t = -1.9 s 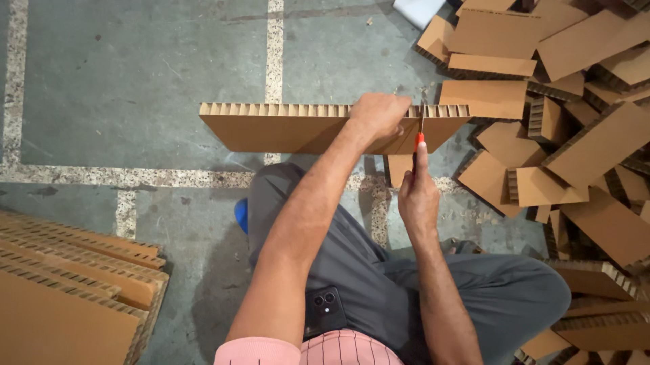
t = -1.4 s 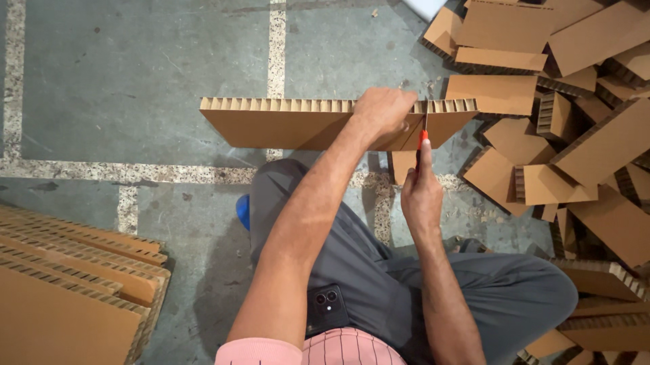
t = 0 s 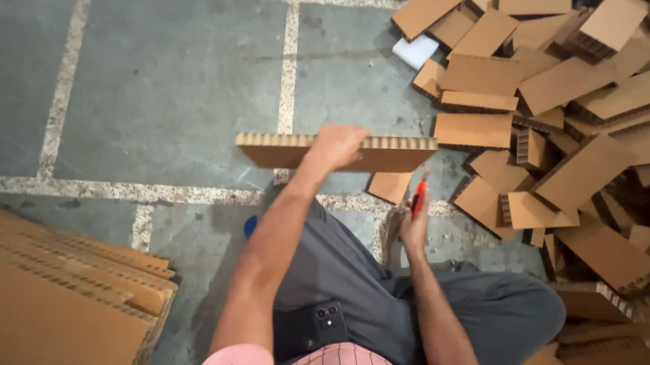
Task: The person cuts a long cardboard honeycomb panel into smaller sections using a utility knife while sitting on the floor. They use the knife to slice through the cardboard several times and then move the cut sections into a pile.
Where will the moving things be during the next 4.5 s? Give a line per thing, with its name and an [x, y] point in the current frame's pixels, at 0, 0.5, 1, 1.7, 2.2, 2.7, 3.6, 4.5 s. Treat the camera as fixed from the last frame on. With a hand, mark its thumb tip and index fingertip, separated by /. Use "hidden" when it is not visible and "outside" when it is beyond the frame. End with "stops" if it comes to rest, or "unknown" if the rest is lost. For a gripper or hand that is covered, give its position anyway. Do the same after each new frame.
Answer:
orange utility knife: [418, 197] [426, 171] [418, 163] [420, 159] [398, 190] [517, 201] [418, 167] [415, 193]
long honeycomb cardboard panel: [337, 153] [360, 151] [359, 155] [361, 155] [339, 154] [356, 149] [380, 154] [360, 159]
left hand: [358, 157]/[359, 141] [381, 152]/[384, 135] [383, 153]/[386, 135] [383, 152]/[387, 135] [380, 150]/[383, 137] [370, 152]/[369, 133] [392, 154]/[392, 138] [394, 151]/[395, 133]
right hand: [410, 206]/[430, 185] [414, 199]/[433, 173] [411, 194]/[425, 164] [413, 190]/[427, 159] [397, 219]/[401, 192] [493, 210]/[531, 197] [409, 195]/[424, 166] [426, 207]/[436, 188]

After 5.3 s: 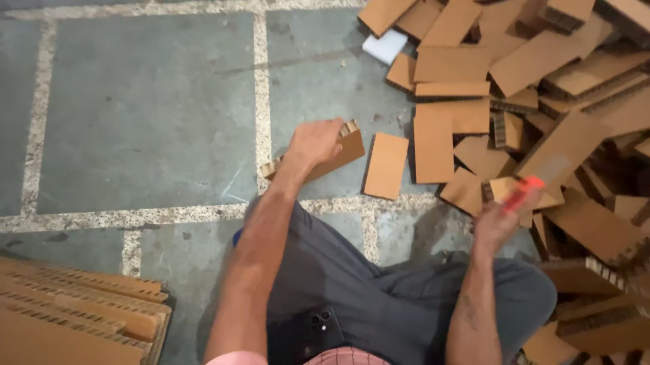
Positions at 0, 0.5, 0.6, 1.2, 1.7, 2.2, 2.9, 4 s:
orange utility knife: [523, 193] [466, 175] [406, 187] [392, 184] [375, 168] [368, 189] [430, 194] [370, 160]
long honeycomb cardboard panel: [317, 155] [321, 157] [329, 154] [361, 153] [362, 157] [365, 159] [370, 159] [362, 149]
small honeycomb cardboard section: [434, 148] [619, 67] [637, 86] hidden hidden hidden hidden hidden
left hand: [339, 149]/[335, 132] [315, 163]/[311, 142] [322, 159]/[315, 142] [348, 159]/[345, 143] [348, 159]/[346, 144] [347, 156]/[347, 142] [359, 163]/[360, 146] [351, 153]/[346, 142]
right hand: [468, 195]/[481, 171] [447, 205]/[460, 176] [414, 211]/[414, 183] [388, 217]/[399, 187] [373, 197]/[382, 166] [368, 211]/[371, 184] [414, 208]/[443, 183] [371, 191]/[377, 159]

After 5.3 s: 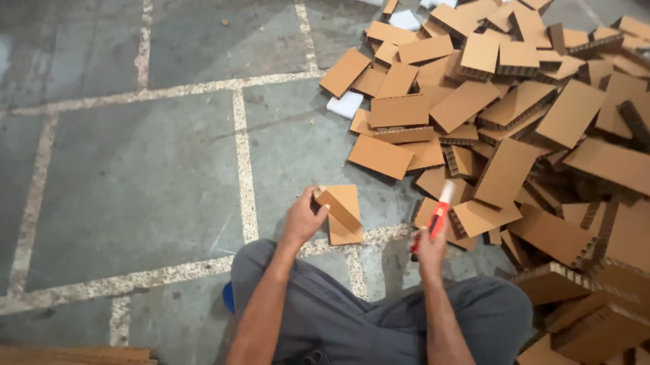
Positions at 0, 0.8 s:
orange utility knife: [438, 217] [388, 204]
long honeycomb cardboard panel: [338, 210] [322, 280]
left hand: [327, 206]/[319, 190] [348, 252]/[338, 250]
right hand: [424, 228]/[445, 210] [384, 218]/[388, 199]

